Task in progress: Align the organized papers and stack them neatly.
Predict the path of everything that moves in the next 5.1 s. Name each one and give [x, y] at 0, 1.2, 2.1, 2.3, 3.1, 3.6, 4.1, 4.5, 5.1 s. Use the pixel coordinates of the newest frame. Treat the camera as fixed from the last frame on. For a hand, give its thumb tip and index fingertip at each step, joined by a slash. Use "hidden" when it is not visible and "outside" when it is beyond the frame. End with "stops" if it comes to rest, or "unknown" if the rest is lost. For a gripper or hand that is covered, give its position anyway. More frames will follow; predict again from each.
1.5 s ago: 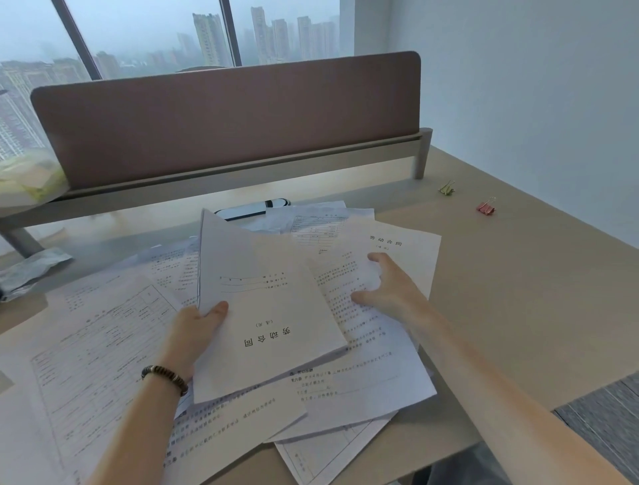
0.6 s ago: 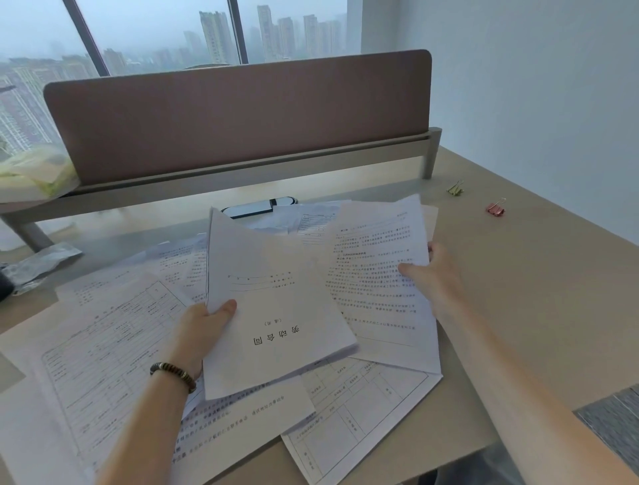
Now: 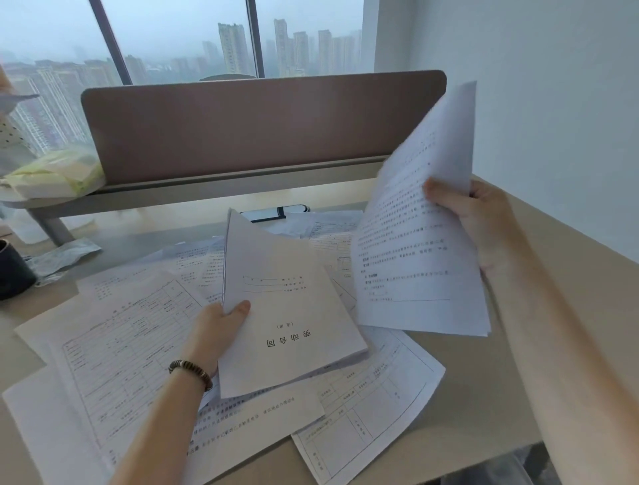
stack of contract papers: [284, 312] [245, 296] [279, 322] [273, 326] [260, 322] [262, 321] [268, 328] [275, 343] [298, 293]
printed contract pages with blank lines: [419, 230] [341, 324] [401, 217] [365, 227] [343, 283] [354, 268] [354, 234] [338, 193] [321, 290]
printed form sheet with table: [364, 395] [431, 340] [495, 272] [455, 283] [393, 318] [407, 308] [418, 275] [424, 272] hidden
left hand: [248, 301]/[244, 317] [246, 302]/[245, 319] [244, 303]/[244, 318] [243, 301]/[242, 318] [246, 302]/[244, 317] [246, 302]/[245, 319] [245, 303]/[246, 321] [238, 315]/[237, 324] [247, 283]/[261, 290]
right hand: [423, 186]/[420, 192] [365, 292]/[360, 277] [444, 189]/[439, 193] [416, 211]/[411, 208] [373, 266]/[374, 261] [380, 251]/[386, 246] [381, 200]/[393, 191] [389, 188]/[381, 182] [357, 258]/[359, 259]

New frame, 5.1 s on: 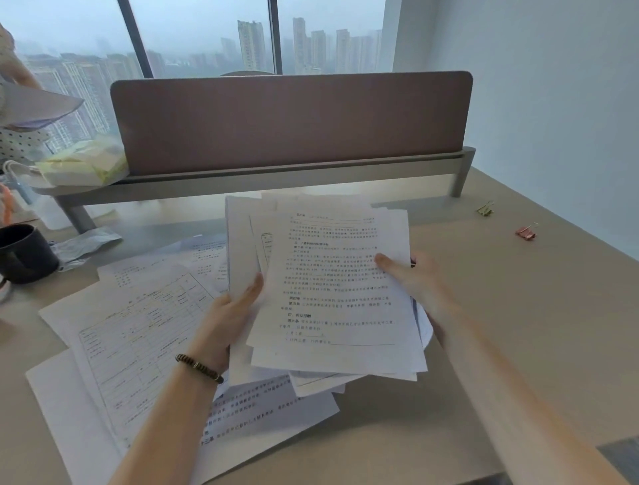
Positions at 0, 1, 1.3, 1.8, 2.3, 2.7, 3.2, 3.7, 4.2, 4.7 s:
stack of contract papers: [315, 290] [310, 201] [319, 218] [317, 228] [326, 223] [334, 237] [334, 238] stops
left hand: [265, 277]/[278, 285] [259, 260]/[264, 245] [271, 268]/[274, 254] [280, 266]/[278, 248] [283, 248]/[286, 229] [296, 256]/[293, 229] [300, 255]/[294, 230] [298, 255]/[294, 229] [303, 253]/[297, 228] [296, 256]/[295, 231]
right hand: [375, 257]/[376, 259] [368, 240]/[375, 220] [373, 241]/[381, 229] [375, 223]/[383, 200] [384, 204]/[387, 189] [407, 173]/[412, 157] [411, 148]/[408, 115] [410, 151]/[416, 127] [423, 140]/[434, 141] [430, 141]/[437, 146]

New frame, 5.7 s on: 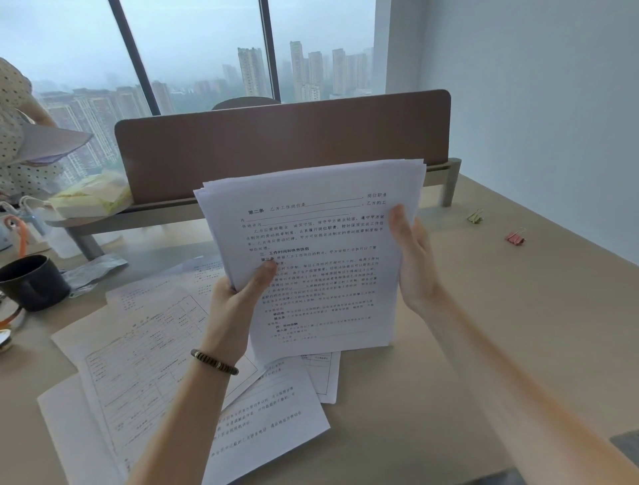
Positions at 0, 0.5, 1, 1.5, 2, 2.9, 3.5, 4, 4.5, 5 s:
stack of contract papers: [313, 258] [310, 259] [311, 260] [318, 267] [318, 296] [182, 361] [202, 360] [249, 337] [274, 327] [271, 325]
printed contract pages with bold headings: [268, 418] [268, 418] [268, 418] [268, 418] [268, 418] [271, 368] [282, 358] [327, 346] [353, 341] [346, 319]
left hand: [275, 265]/[280, 254] [281, 278]/[278, 258] [282, 285]/[282, 266] [284, 280]/[294, 275] [267, 288]/[283, 283] [129, 358]/[141, 358] [155, 355]/[163, 361] [210, 327]/[217, 335] [236, 314]/[243, 327] [233, 312]/[241, 319]
right hand: [393, 204]/[365, 199] [369, 221]/[353, 216] [349, 251]/[345, 242] [351, 249]/[347, 249] [351, 268]/[342, 265] [263, 320]/[279, 304] [277, 331]/[292, 296] [315, 313]/[328, 294] [334, 296]/[347, 271] [343, 295]/[354, 270]

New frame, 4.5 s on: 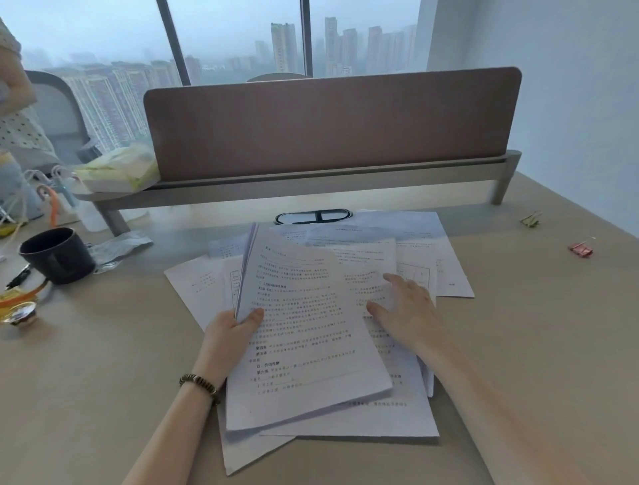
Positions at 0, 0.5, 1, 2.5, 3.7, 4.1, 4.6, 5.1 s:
stack of contract papers: [300, 328] [297, 326] [286, 324] [291, 320] [300, 331] [256, 327] [315, 316] [313, 238]
printed contract pages with bold headings: [389, 355] [382, 330] [385, 313] [391, 311] [369, 232] [350, 274] [318, 311] hidden
left hand: [260, 310]/[267, 325] [258, 308]/[265, 316] [246, 310]/[254, 313] [250, 307]/[260, 311] [256, 313]/[267, 319] [242, 293]/[262, 295] [266, 311]/[278, 300] [258, 282]/[271, 265]
right hand: [369, 300]/[383, 272] [378, 299]/[392, 273] [402, 279]/[417, 302] [409, 284]/[422, 305] [383, 176]/[383, 187] [381, 205]/[384, 201] [351, 271]/[345, 264] [377, 245]/[374, 227]

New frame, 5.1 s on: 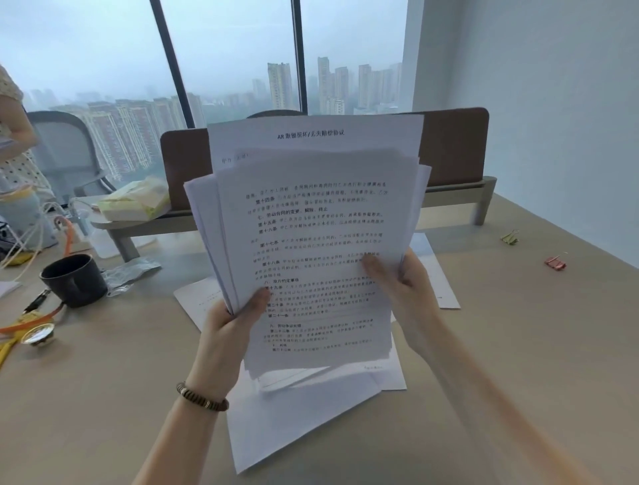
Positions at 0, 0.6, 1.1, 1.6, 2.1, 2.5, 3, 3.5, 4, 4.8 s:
stack of contract papers: [312, 255] [315, 282] [320, 288] [320, 290] [321, 294] [321, 294] [311, 283] [298, 315] [297, 341] [298, 339]
white printed sheet: [431, 275] [431, 275] [431, 275] [431, 275] [431, 275] [431, 275] [431, 275] [431, 275] [403, 271] [394, 274]
left hand: [265, 294]/[276, 279] [286, 304]/[285, 283] [288, 305]/[286, 282] [282, 305]/[285, 280] [289, 306]/[286, 278] [296, 314]/[287, 288] [288, 305]/[288, 285] [261, 312]/[269, 314] [258, 335]/[266, 340] [259, 333]/[265, 339]
right hand: [367, 260]/[364, 245] [361, 260]/[367, 240] [389, 193]/[407, 134] [387, 201]/[380, 175] [383, 206]/[377, 204] [362, 254]/[366, 227] [346, 280]/[344, 278] [364, 262]/[360, 261] [387, 297]/[391, 295] [388, 302]/[402, 286]

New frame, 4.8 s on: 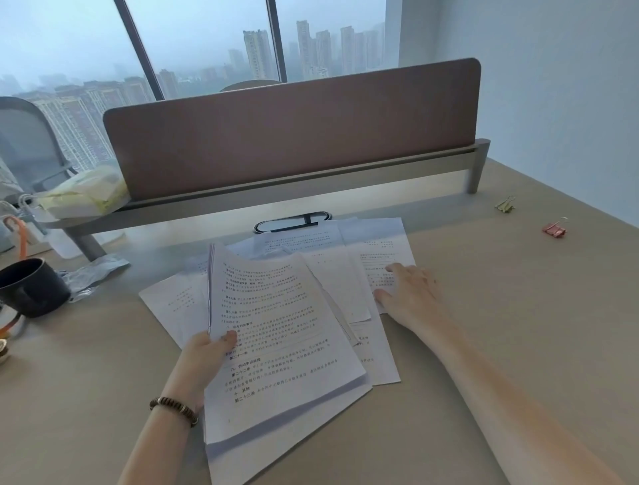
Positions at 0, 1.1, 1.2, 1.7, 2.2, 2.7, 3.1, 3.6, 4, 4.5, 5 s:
white printed sheet: [381, 256] [373, 262] [375, 263] [370, 262] [370, 263] [373, 263] [372, 263] [386, 259] [382, 244] stops
loose text pages: [373, 345] [373, 345] [373, 345] [373, 345] [373, 345] [373, 345] [373, 342] [385, 313] [384, 308] [381, 304] [377, 288]
right hand: [376, 287]/[391, 267] [385, 279]/[397, 255] [386, 276]/[399, 256] [374, 283]/[395, 256] [380, 278]/[397, 257] [372, 288]/[379, 287] [366, 325]/[369, 292] [395, 290]/[404, 269] [385, 286]/[399, 257] [382, 297]/[396, 295] [394, 277]/[405, 281]

